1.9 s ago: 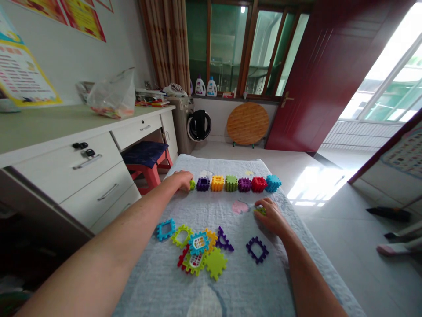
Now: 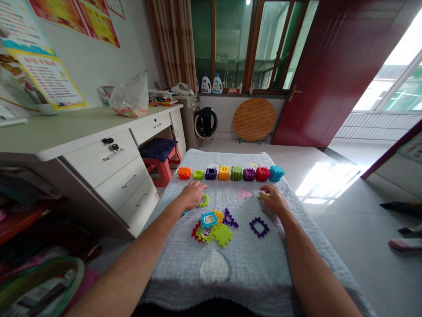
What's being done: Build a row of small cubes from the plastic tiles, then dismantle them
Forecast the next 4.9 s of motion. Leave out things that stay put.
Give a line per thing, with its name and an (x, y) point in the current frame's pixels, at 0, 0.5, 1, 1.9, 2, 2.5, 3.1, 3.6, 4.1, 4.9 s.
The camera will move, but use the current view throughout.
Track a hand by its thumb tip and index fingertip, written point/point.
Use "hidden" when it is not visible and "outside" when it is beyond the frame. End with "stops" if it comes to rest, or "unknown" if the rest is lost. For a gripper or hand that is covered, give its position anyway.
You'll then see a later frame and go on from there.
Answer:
blue tile with white grid: (208, 219) (206, 221) (205, 217) (188, 198) (186, 199) (189, 199) (181, 192) (181, 199) (180, 208) (184, 207)
left hand: (203, 193)/(207, 190) (208, 241)/(216, 215) (204, 227)/(207, 223) (185, 196)/(187, 190) (188, 202)/(187, 190) (192, 203)/(189, 191) (180, 198)/(181, 185) (180, 204)/(184, 190) (182, 215)/(182, 202) (184, 214)/(185, 202)

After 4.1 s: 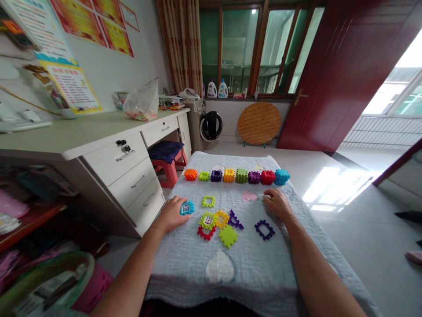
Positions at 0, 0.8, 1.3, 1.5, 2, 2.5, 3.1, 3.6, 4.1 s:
blue tile with white grid: (187, 208) (191, 207) (199, 200) (222, 196) (233, 197) (232, 197) (234, 197) (231, 196) (281, 167)
blue square frame tile: (187, 210) (192, 210) (199, 202) (222, 198) (234, 200) (232, 200) (233, 199) (230, 200) (280, 170)
left hand: (189, 215)/(188, 202) (191, 214)/(191, 202) (198, 209)/(199, 197) (220, 204)/(221, 192) (231, 204)/(234, 191) (202, 197)/(207, 189) (200, 198)/(204, 193) stops
right hand: (265, 197)/(263, 195) (266, 197)/(263, 194) (266, 197)/(263, 194) (266, 196)/(264, 193) (264, 196)/(262, 193) (237, 204)/(236, 190) (234, 203)/(231, 192) (233, 206)/(231, 194) (283, 174)/(278, 164)

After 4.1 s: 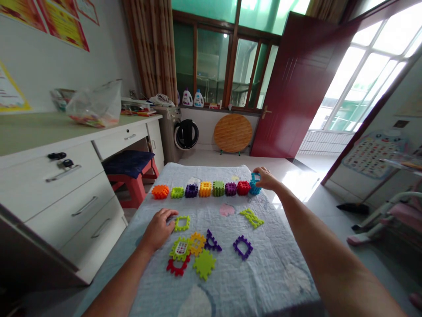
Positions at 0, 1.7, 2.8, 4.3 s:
lime tile with white grid: (180, 248) (180, 248) (180, 248) (177, 220)
lime green triangle tile: (256, 222) (256, 222) (248, 215) (248, 215)
left hand: (174, 221)/(178, 215) (173, 219)/(177, 214) (180, 232)/(184, 215) (179, 214)/(181, 206)
right hand: (257, 184)/(252, 174) (258, 190)/(256, 185) (245, 216)/(243, 209) (245, 216)/(242, 211)

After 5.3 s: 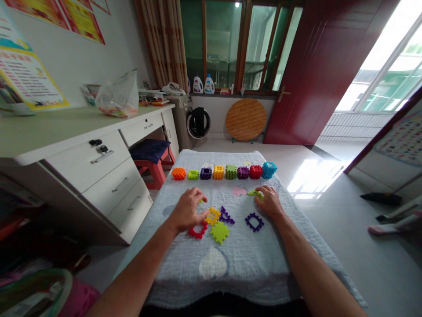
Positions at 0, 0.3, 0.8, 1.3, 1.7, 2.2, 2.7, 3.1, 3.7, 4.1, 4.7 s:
solid lime green square tile: (220, 232) (222, 231) (196, 197) (197, 195) (198, 195) (195, 194) (195, 196) (197, 195) (198, 196) (196, 193) (196, 181)
left hand: (208, 212)/(207, 204) (228, 242)/(221, 225) (197, 203)/(198, 191) (197, 205)/(199, 191) (195, 203)/(200, 193) (195, 203)/(197, 190) (193, 205)/(198, 191) (197, 203)/(201, 191) (195, 204)/(199, 195) (194, 201)/(196, 192) unknown

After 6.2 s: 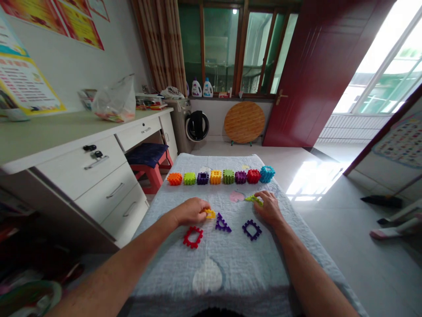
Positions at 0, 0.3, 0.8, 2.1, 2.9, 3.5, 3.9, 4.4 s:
yellow square frame tile: (208, 213) (207, 210) (210, 186) (216, 172) stops
red square frame tile: (193, 237) (193, 237) (193, 237) (193, 236) (181, 225) (198, 212) (217, 208) (217, 208)
lime green triangle tile: (258, 203) (259, 202) (259, 200) (258, 202) hidden hidden hidden (266, 209)
left hand: (206, 216)/(210, 217) (207, 214)/(208, 201) (210, 193)/(212, 184) (198, 241)/(200, 222) (186, 218)/(184, 217) (201, 208)/(202, 202) (199, 200)/(202, 196) (198, 203)/(201, 200)
right hand: (256, 201)/(253, 197) (257, 201)/(254, 196) (257, 201)/(253, 197) (258, 200)/(254, 194) (253, 196)/(252, 190) (256, 199)/(252, 195) (255, 201)/(251, 196) (217, 214)/(218, 201)

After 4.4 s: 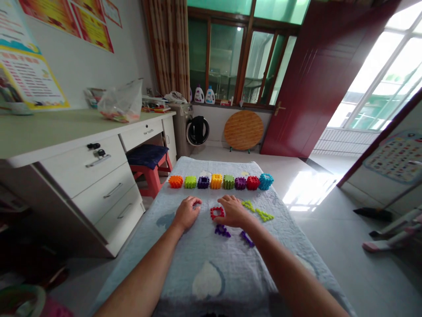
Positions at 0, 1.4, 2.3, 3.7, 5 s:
red square frame tile: (218, 213) (252, 179) stops
lime green triangle tile: (249, 205) (249, 205) (243, 203) (239, 205) (237, 207)
lime green triangle tile: (264, 216) (264, 216) hidden (242, 206) (240, 206)
right hand: (217, 219)/(219, 206) (255, 184)/(250, 177) (248, 209)/(241, 200) (248, 204)/(240, 195) (246, 205)/(239, 201)

